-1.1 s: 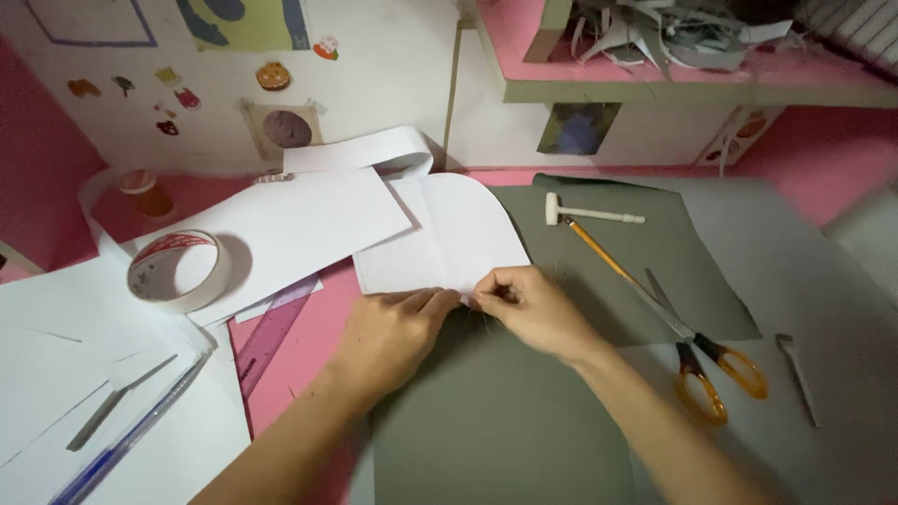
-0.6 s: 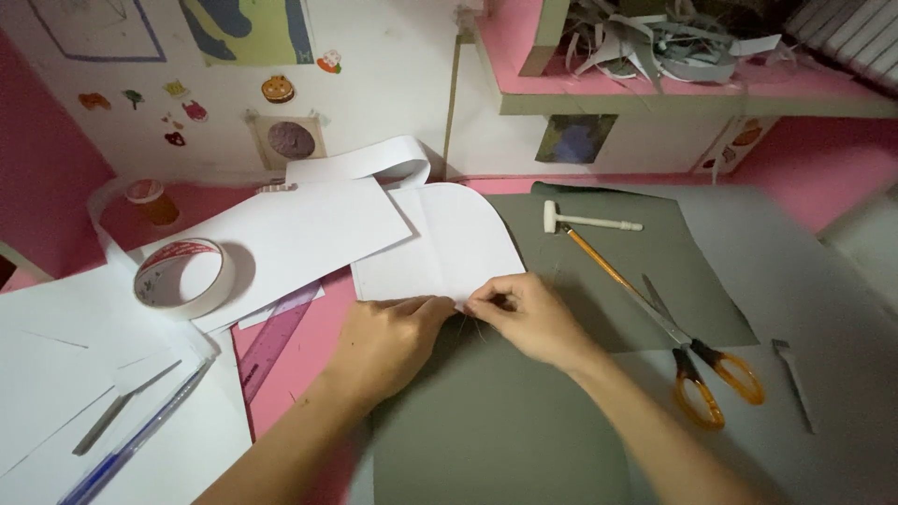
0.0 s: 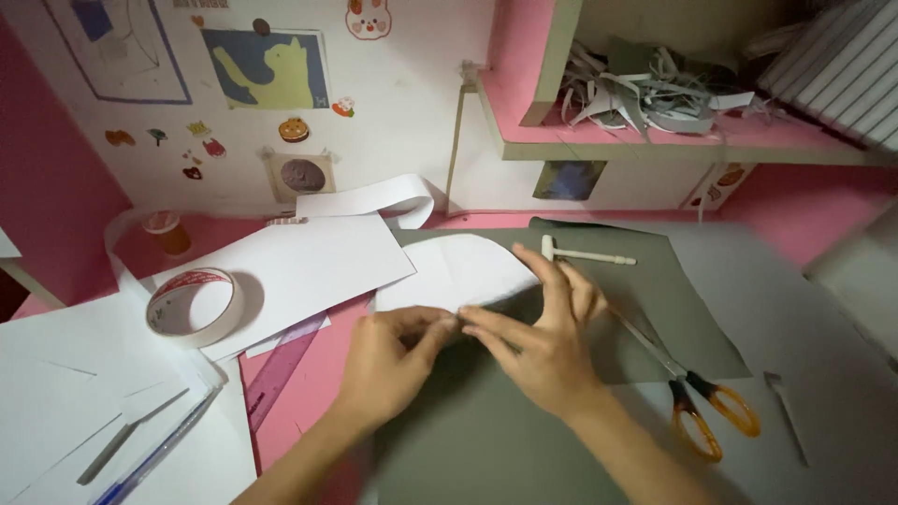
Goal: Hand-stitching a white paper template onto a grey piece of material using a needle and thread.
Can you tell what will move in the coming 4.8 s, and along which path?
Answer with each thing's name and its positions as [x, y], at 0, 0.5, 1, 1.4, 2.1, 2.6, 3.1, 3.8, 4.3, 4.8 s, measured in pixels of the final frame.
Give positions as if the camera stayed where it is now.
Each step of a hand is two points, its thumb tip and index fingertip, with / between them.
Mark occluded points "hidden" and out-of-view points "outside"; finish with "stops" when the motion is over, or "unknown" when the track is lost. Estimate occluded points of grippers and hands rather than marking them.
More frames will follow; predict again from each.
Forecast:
white rounded paper template: [455, 275] [404, 282] [454, 285] [449, 281] [459, 284] [463, 289] [476, 311] [466, 284] [467, 300] [465, 298]
grey-green sheet of material: [491, 410] [498, 381] [502, 415] [506, 405] [497, 417] [508, 409] [525, 432] [496, 411] [501, 423] [503, 425]
sewing needle with thread: [460, 320] [636, 286] [512, 289] [532, 279] [470, 325] [526, 309] [561, 286] [498, 307] [500, 349] [481, 345]
left hand: [450, 323]/[464, 327] [399, 293]/[410, 304] [452, 332]/[453, 324] [440, 321]/[439, 317] [451, 331]/[449, 328] [460, 348]/[467, 348] [485, 405]/[502, 395] [456, 335]/[459, 343] [467, 373]/[472, 352] [479, 380]/[476, 376]
right hand: [467, 320]/[462, 309] [687, 250]/[701, 250] [513, 286]/[519, 295] [536, 283]/[536, 279] [472, 333]/[487, 319] [527, 318]/[532, 324] [575, 293]/[537, 285] [506, 311]/[519, 320] [510, 360]/[499, 354] [493, 339]/[480, 343]

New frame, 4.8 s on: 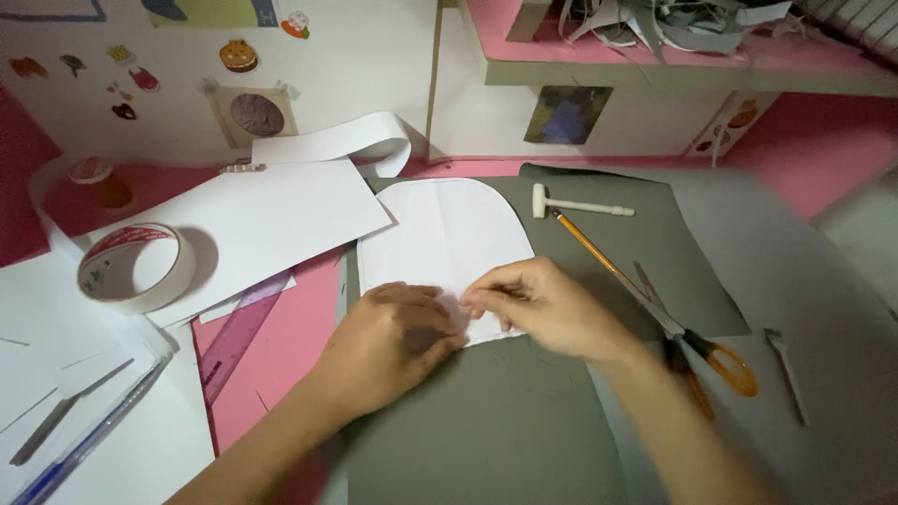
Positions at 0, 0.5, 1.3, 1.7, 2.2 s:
sewing needle with thread: [462, 304] [457, 321] [454, 321] [461, 327] [461, 317]
left hand: [459, 343]/[456, 338] [445, 349]/[444, 323] [444, 349]/[445, 323] [438, 358]/[445, 333] [412, 332]/[433, 337]
right hand: [475, 298]/[460, 302] [467, 314]/[460, 320] [465, 318]/[460, 329] [473, 323]/[466, 333] [465, 321]/[466, 338]

